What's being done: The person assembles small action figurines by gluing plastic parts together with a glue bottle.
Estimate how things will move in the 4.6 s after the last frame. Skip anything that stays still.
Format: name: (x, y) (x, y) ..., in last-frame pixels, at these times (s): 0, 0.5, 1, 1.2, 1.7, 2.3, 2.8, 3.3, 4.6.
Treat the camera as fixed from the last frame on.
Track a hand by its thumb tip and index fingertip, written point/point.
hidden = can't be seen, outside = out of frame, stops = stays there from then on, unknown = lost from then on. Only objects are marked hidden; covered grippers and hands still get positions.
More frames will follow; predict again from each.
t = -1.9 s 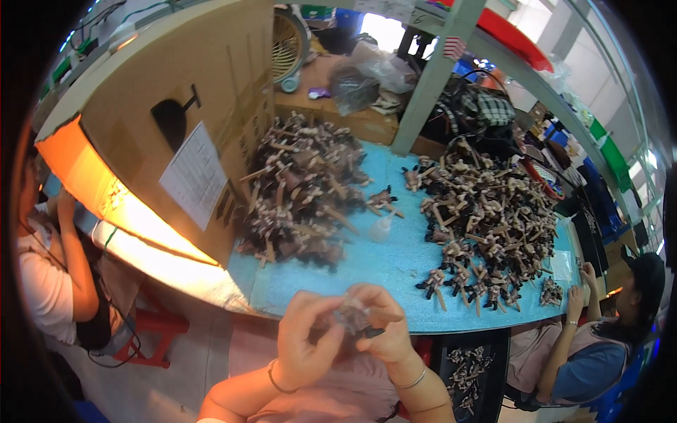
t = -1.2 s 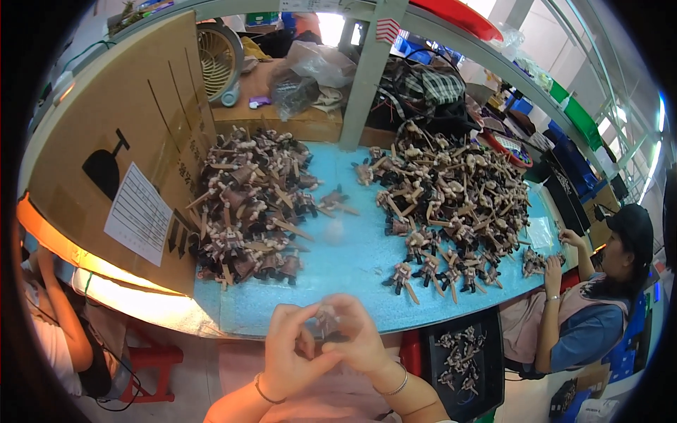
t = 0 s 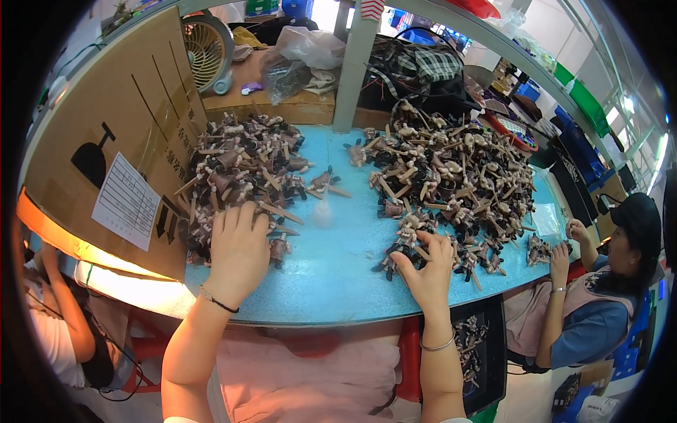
white glue bottle with thin nozzle: (322, 213) (322, 213) (340, 226) (321, 269) (305, 287) (414, 358) (367, 381) (360, 378) (360, 373)
brown action figurine with sword: hidden (248, 233) (258, 275) (272, 276) (284, 282) (272, 309) (271, 314) (271, 313) (264, 305)
left hand: (260, 238)/(263, 221) (250, 236)/(252, 228) (259, 283)/(252, 264) (266, 276)/(270, 261) (294, 305)/(291, 279) (271, 314)/(249, 312) (273, 318)/(250, 321) (269, 317)/(250, 321) (268, 313)/(244, 307)
right hand: (395, 258)/(422, 236) (332, 240)/(352, 204) (336, 236)/(345, 224) (323, 276)/(319, 261) (308, 302)/(305, 269) (433, 378)/(443, 330) (369, 410)/(403, 354) (361, 408)/(396, 355) (372, 401)/(399, 348)

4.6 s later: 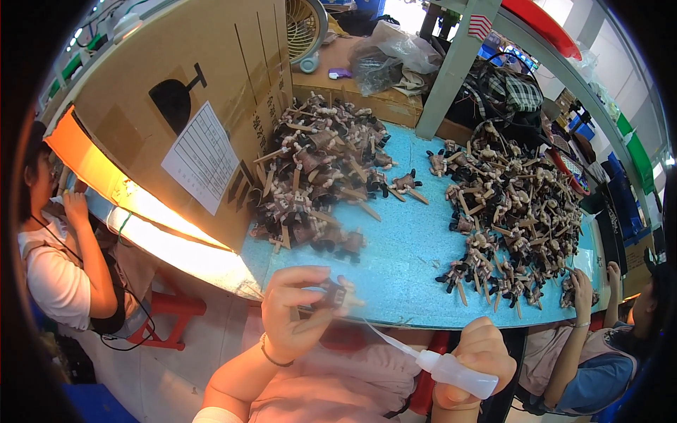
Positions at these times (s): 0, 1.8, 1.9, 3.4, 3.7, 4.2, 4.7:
white glue bottle with thin nozzle: (457, 374) (407, 222) (405, 219) hidden (402, 214) stops
brown action figurine with sword: (335, 295) (273, 294) (267, 295) (194, 300) (276, 319) (312, 326) (312, 330)
small beige figurine head piece: hidden hidden hidden (217, 270) (285, 292) (311, 313) (313, 322)
left hand: (334, 303)/(317, 294) (286, 302)/(260, 296) (280, 303)/(255, 297) (201, 310)/(188, 301) (274, 338)/(267, 314) (308, 346)/(299, 323) (311, 349)/(300, 330)
right hand: (442, 403)/(468, 356) (403, 226)/(413, 216) (403, 224)/(414, 214) (228, 276)/(219, 266) (296, 294)/(292, 282) (333, 324)/(325, 307) (339, 336)/(329, 320)

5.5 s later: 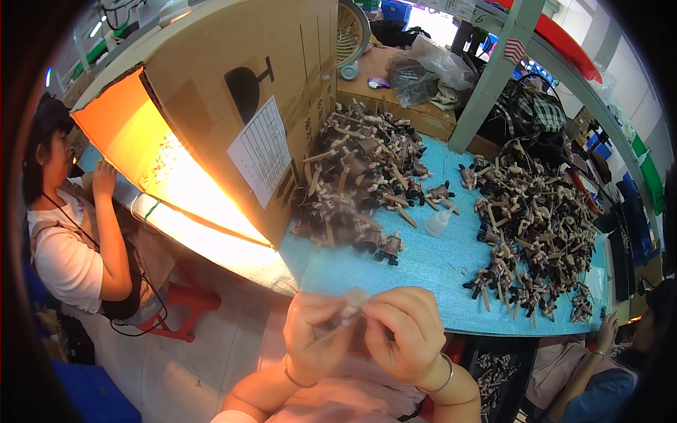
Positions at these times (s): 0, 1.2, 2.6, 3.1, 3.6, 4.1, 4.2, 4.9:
brown action figurine with sword: (352, 312) (405, 325) (421, 318) (414, 331) (415, 343) (413, 349) (414, 348) (411, 340)
small beige figurine head piece: (355, 297) (401, 307) (419, 306) (420, 309) (421, 325) (415, 330) (418, 326) (417, 320)
left hand: (349, 316)/(334, 309) (383, 314)/(390, 300) (405, 346)/(409, 281) (406, 347)/(419, 305) (413, 358)/(422, 316) (413, 357)/(421, 333) (410, 355)/(422, 331) (402, 344)/(425, 312)
right hand: (369, 315)/(372, 303) (394, 358)/(404, 298) (412, 347)/(419, 293) (409, 356)/(448, 308) (409, 366)/(438, 327) (410, 370)/(427, 330) (411, 368)/(427, 330) (412, 357)/(424, 321)

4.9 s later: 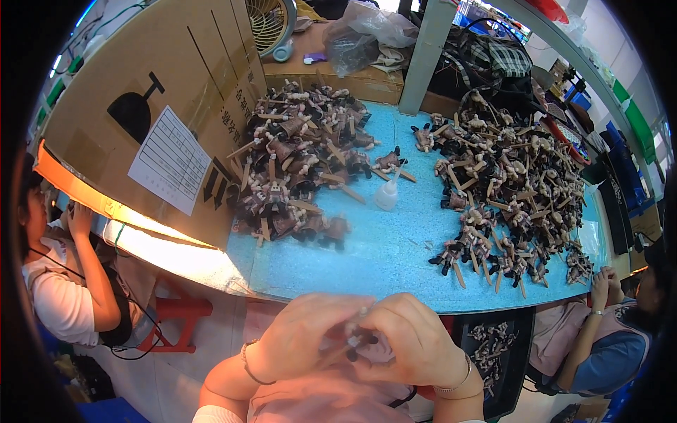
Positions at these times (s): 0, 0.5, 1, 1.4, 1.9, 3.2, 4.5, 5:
white glue bottle with thin nozzle: (387, 195) (387, 195) (387, 195) (387, 195) (385, 196) (310, 54) outside outside
brown action figurine with sword: (358, 337) (361, 348) (377, 304) (504, 252) (500, 244) hidden hidden hidden
left hand: (354, 340)/(368, 305) (358, 357)/(354, 323) (360, 324)/(381, 288) (423, 273)/(432, 234) (387, 213)/(383, 186) (327, 62)/(319, 58) outside outside/(325, 0)
right hand: (364, 355)/(362, 318) (368, 369)/(363, 324) (379, 343)/(381, 319) (504, 270)/(509, 261) (498, 239)/(505, 230) outside outside outside

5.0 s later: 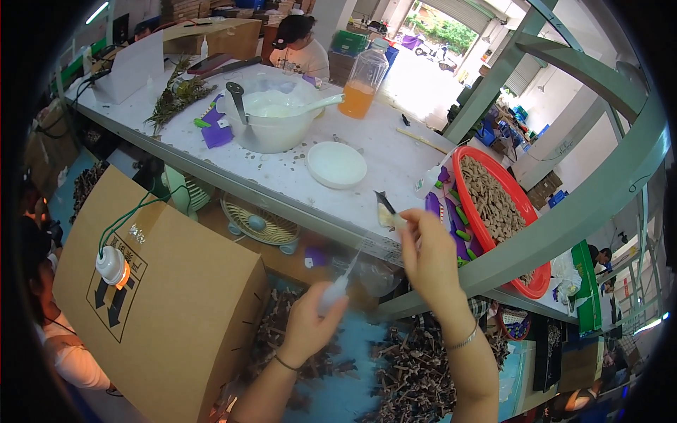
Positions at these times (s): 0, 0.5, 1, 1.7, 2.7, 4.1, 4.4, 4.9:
white glue bottle with thin nozzle: (333, 294) (331, 294) (332, 293) (321, 305) (339, 418) (346, 402) (341, 411) (347, 418)
small craft knife blade: (388, 208) (374, 229) (370, 231) (409, 201) hidden hidden hidden hidden
brown action figurine with sword: hidden hidden hidden hidden hidden (315, 419) (317, 422) (297, 415)
left hand: (345, 302)/(336, 290) (343, 301)/(335, 289) (343, 300)/(335, 288) (332, 312)/(326, 299) (311, 421)/(308, 414) (314, 422)/(304, 415) outside/(310, 420) (295, 420)/(295, 410)
right hand: (405, 231)/(405, 216) (390, 255)/(386, 234) (392, 259)/(382, 234) (415, 229)/(416, 211) (333, 417)/(341, 413) (336, 406)/(345, 395) (328, 409)/(341, 404) (339, 416)/(342, 407)

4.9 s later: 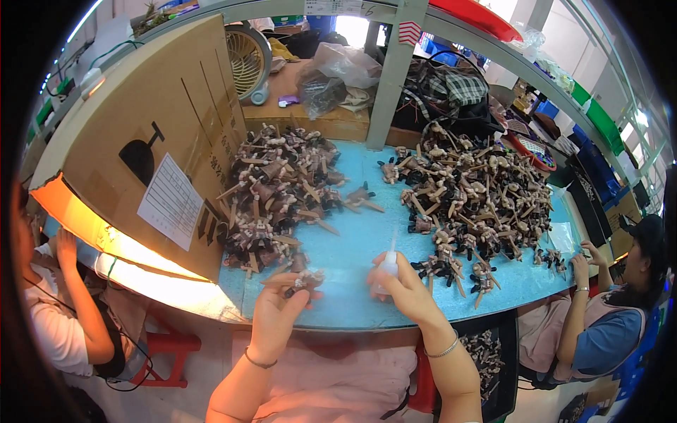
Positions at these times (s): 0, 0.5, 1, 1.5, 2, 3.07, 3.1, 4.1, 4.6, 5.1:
white glue bottle with thin nozzle: (386, 272) (417, 290) (430, 353) (412, 347) (411, 349) (411, 359) (412, 360) (411, 357) (418, 348) (417, 348)
brown action figurine with sword: (305, 282) (309, 297) (311, 302) (305, 304) (304, 304) (299, 301) (299, 301) (295, 303) (295, 307) (296, 310)
left hand: (303, 292)/(301, 275) (311, 305)/(291, 294) (315, 308)/(290, 300) (307, 311)/(284, 302) (308, 311)/(284, 303) (298, 310)/(281, 298) (298, 310)/(281, 298) (299, 316)/(276, 302) unknown
right hand: (374, 276)/(375, 262) (407, 304)/(420, 284) (405, 384)/(439, 337) (383, 378)/(420, 332) (380, 380)/(417, 334) (381, 383)/(414, 342) (380, 383)/(414, 343) (378, 387)/(414, 343) (397, 376)/(429, 331) (397, 378)/(428, 331)

